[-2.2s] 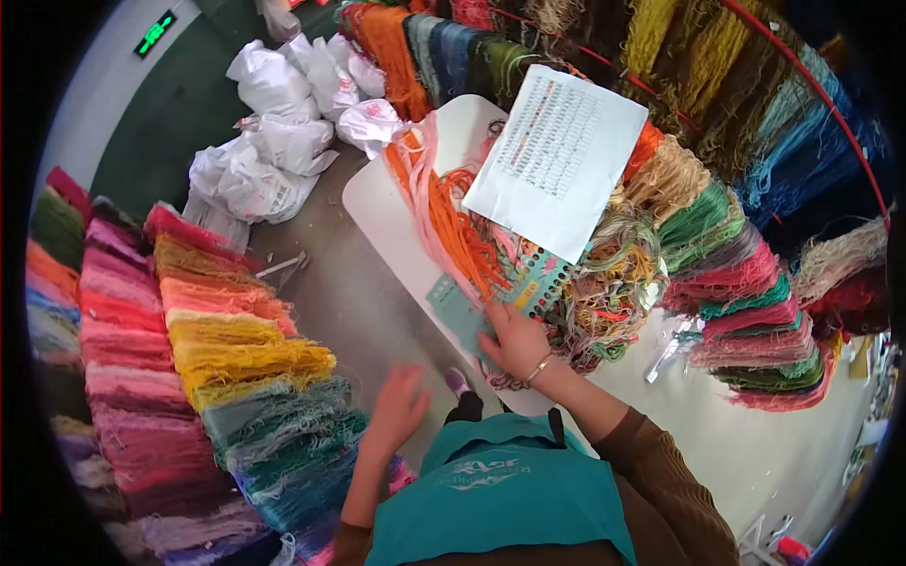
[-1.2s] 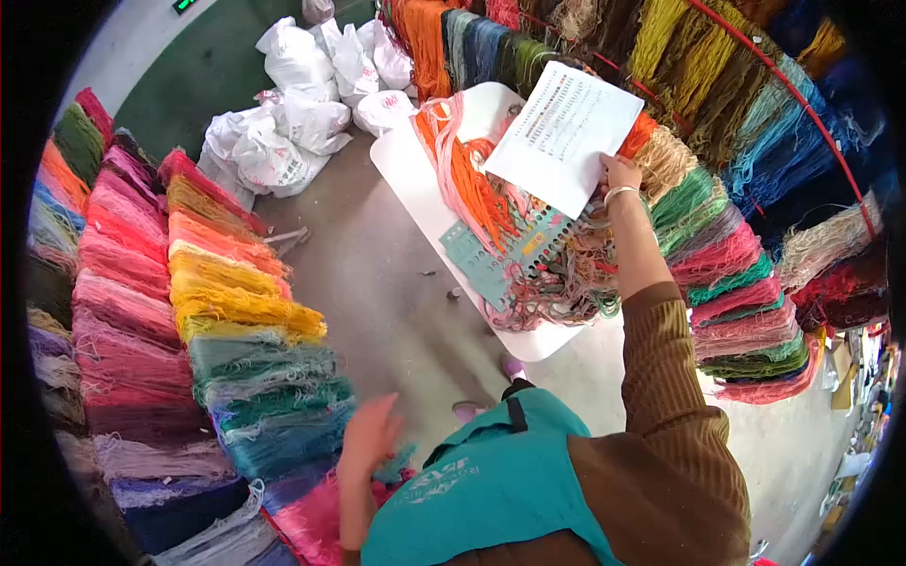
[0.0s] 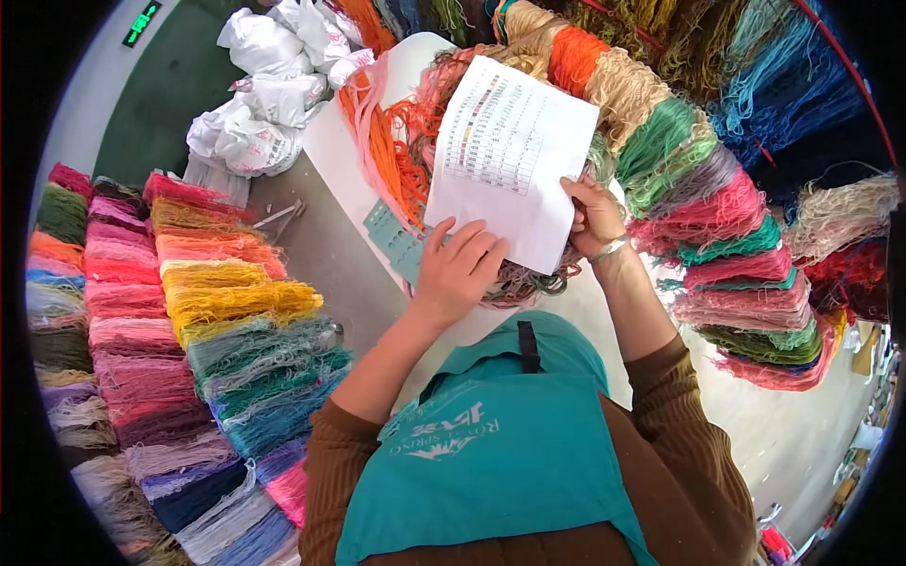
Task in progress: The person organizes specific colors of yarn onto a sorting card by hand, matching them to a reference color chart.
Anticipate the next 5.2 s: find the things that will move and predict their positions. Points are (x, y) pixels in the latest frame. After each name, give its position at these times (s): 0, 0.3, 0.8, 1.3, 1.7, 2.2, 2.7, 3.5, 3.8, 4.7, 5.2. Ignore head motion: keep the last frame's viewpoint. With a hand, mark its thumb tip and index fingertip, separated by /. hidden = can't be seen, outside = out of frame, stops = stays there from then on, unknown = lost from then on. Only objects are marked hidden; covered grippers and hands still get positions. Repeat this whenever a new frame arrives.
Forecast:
paper color chart: (510, 163) (507, 168) (510, 192) (515, 184) (503, 183) (500, 187) (500, 190) (505, 186) stops
left hand: (490, 263)/(500, 246) (482, 255)/(491, 249) (423, 95)/(423, 87) (378, 49)/(375, 38) (448, 193)/(453, 178) (485, 278)/(492, 261) (463, 271)/(459, 247) (436, 213)/(423, 193) (436, 210)/(425, 193) stops

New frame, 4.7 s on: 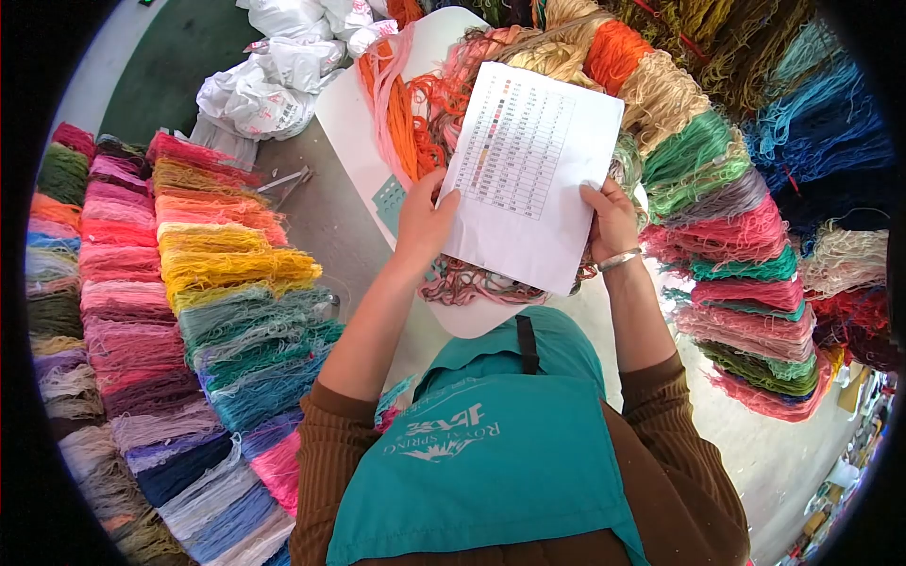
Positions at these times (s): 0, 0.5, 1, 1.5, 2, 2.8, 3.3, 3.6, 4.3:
paper color chart: (531, 174) (531, 174) (531, 174) (530, 175) (531, 167) (542, 64) (527, 54) (341, 58) (341, 58)
left hand: (455, 194)/(452, 176) (454, 194)/(450, 174) (452, 197)/(448, 175) (451, 202)/(449, 181) (446, 201)/(444, 178) (385, 213)/(386, 193) (171, 421)/(157, 411) (132, 477)/(114, 471) unknown
right hand: (583, 188)/(579, 174) (582, 188)/(578, 172) (583, 188)/(577, 173) (584, 189)/(579, 175) (587, 185)/(580, 169) (606, 81)/(596, 71) (464, 62)/(462, 43) (225, 396)/(214, 391) (221, 496)/(214, 491)

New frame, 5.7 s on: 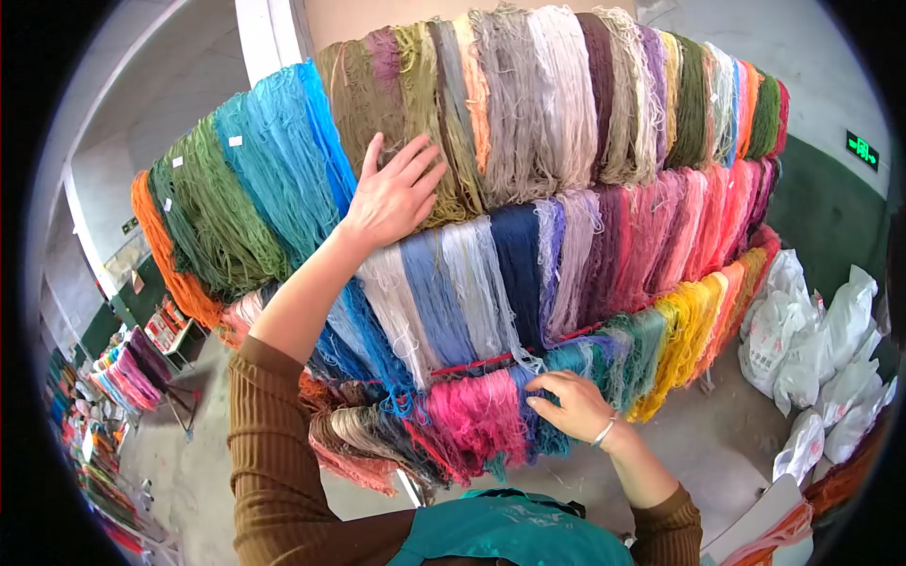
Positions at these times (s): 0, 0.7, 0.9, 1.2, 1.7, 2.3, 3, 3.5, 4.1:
dark brown yarn length: hidden hidden hidden hidden hidden (614, 85) (623, 101) (638, 234) (624, 526)
left hand: (429, 195)/(442, 165) (593, 161)/(611, 135) (585, 158)/(599, 134) (595, 114)/(604, 91) (576, 41)/(588, 14) (576, 40)/(588, 13) (583, 42)/(591, 17) (589, 45)/(604, 20) (677, 187)/(681, 176)
right hand: (534, 404)/(534, 390) (569, 425)/(568, 414) (585, 424)/(584, 412) (626, 328)/(623, 325) (600, 77)/(609, 75) (613, 73)/(615, 71) (630, 78)/(620, 76) (654, 299)/(653, 293) (647, 477)/(640, 483)

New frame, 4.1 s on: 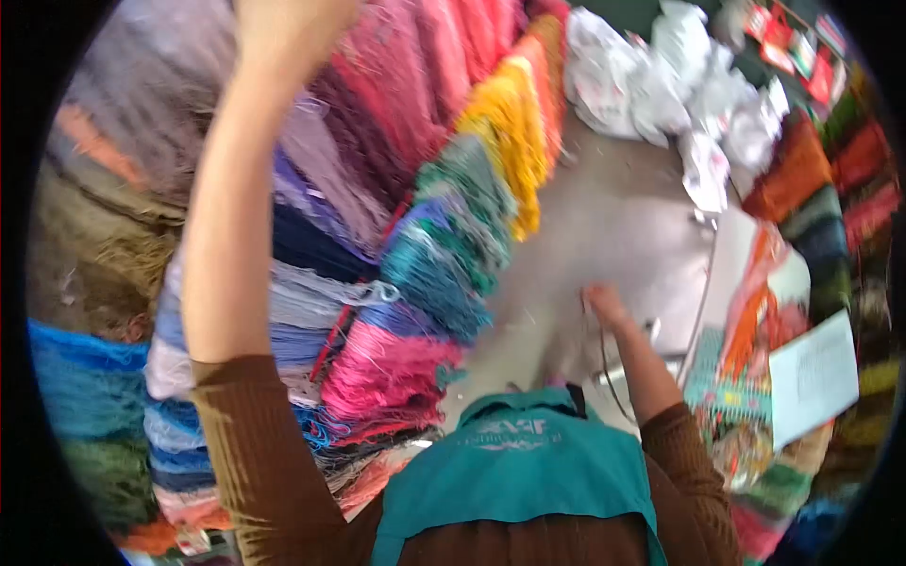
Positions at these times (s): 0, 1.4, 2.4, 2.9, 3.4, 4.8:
dark brown yarn length: (602, 347) (731, 352) (745, 206) (787, 320) (797, 396) (800, 460)
left hand: outside (734, 333)/(739, 342) (712, 162)/(721, 171) (799, 354)/(802, 372) (788, 411)/(779, 416) (727, 133)/(734, 141)
right hand: (583, 290)/(582, 299) (739, 360)/(741, 358) outside (809, 448)/(810, 446) (808, 438)/(804, 430) unknown

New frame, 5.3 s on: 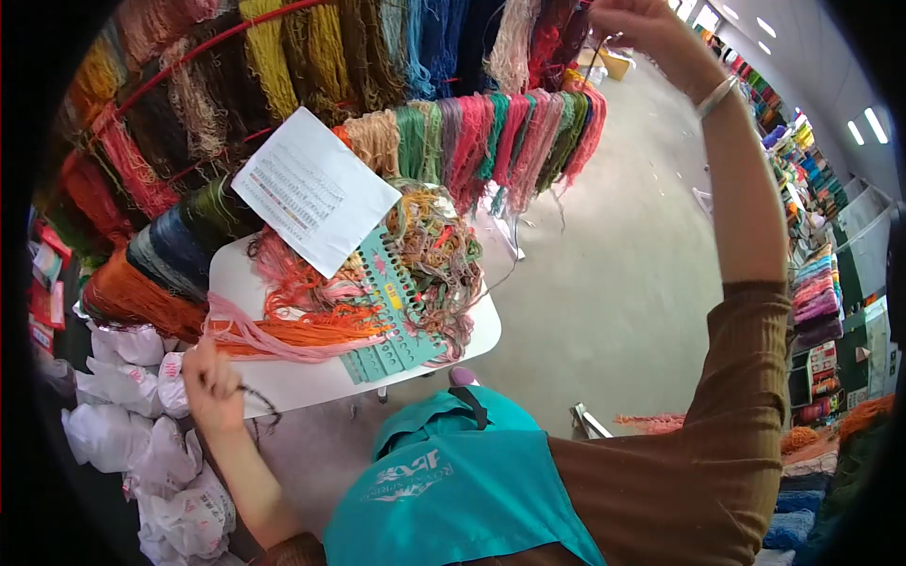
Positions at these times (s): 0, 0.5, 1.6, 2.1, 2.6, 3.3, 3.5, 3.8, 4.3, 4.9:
dark brown yarn length: (488, 290) (375, 297) (411, 327) (345, 391) (318, 391) (322, 375) (319, 374) (321, 367) (320, 371) (262, 413)
teal yarn sorting card: (377, 347) (377, 347) (377, 347) (377, 347) (358, 360) stops
left hand: (192, 353)/(200, 358) (377, 292)/(382, 292) (339, 368)/(344, 373) (344, 386)/(352, 388) (331, 378)/(343, 376) (340, 369)/(344, 368) (337, 365)/(343, 362) (340, 359)/(347, 360) (341, 366)/(351, 371) (186, 370)/(185, 381)
right hand: (592, 12)/(584, 16) (406, 264)/(404, 257) (512, 208)/(502, 189) (356, 398)/(343, 376) (354, 351)/(356, 349) (355, 347)/(355, 342) (354, 349)/(354, 345) (350, 351)/(353, 346) (343, 358)/(354, 343) (352, 359)/(354, 340)

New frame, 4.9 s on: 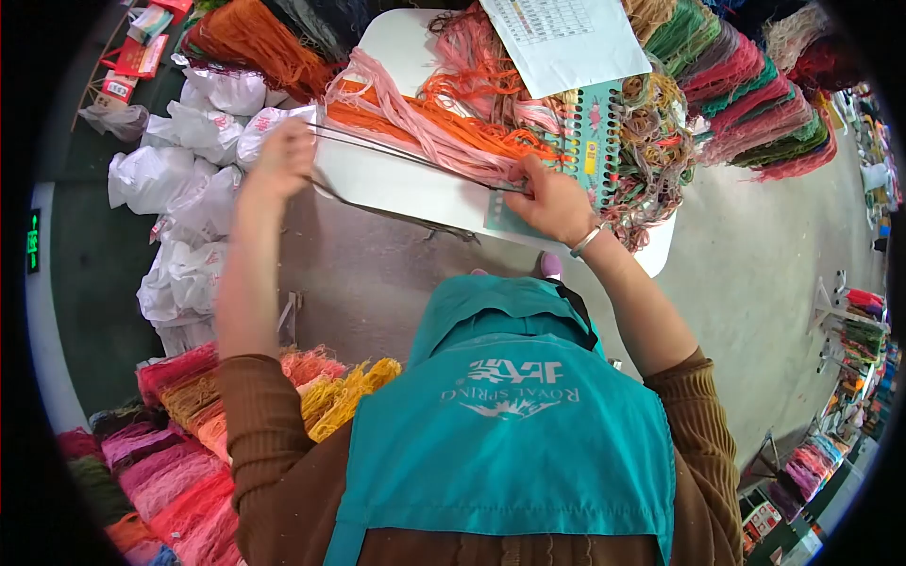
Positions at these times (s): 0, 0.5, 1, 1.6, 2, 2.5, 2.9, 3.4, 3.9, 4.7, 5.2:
dark brown yarn length: (354, 202) (400, 184) (515, 205) (528, 206) (526, 202) (524, 209) (521, 210) (558, 235) (560, 248) (692, 277) hidden
dark brown yarn strand: (403, 156) (393, 173) stops
left hand: (281, 122)/(273, 134) (382, 168)/(415, 159) (490, 172)/(528, 163) (519, 187)/(550, 171) (517, 188)/(546, 173) (522, 192)/(547, 183) (509, 192)/(539, 183) (264, 220)/(259, 235) (257, 204)/(254, 196) (146, 301)/(152, 300) (259, 167)/(280, 133)
right hand: (509, 198)/(521, 178) (488, 196)/(489, 188) (536, 188)/(531, 192) (551, 189)/(554, 195) (541, 192)/(546, 200) (538, 197)/(544, 207) (554, 200)/(556, 207) (792, 234)/(789, 238) (831, 221)/(827, 218) unknown

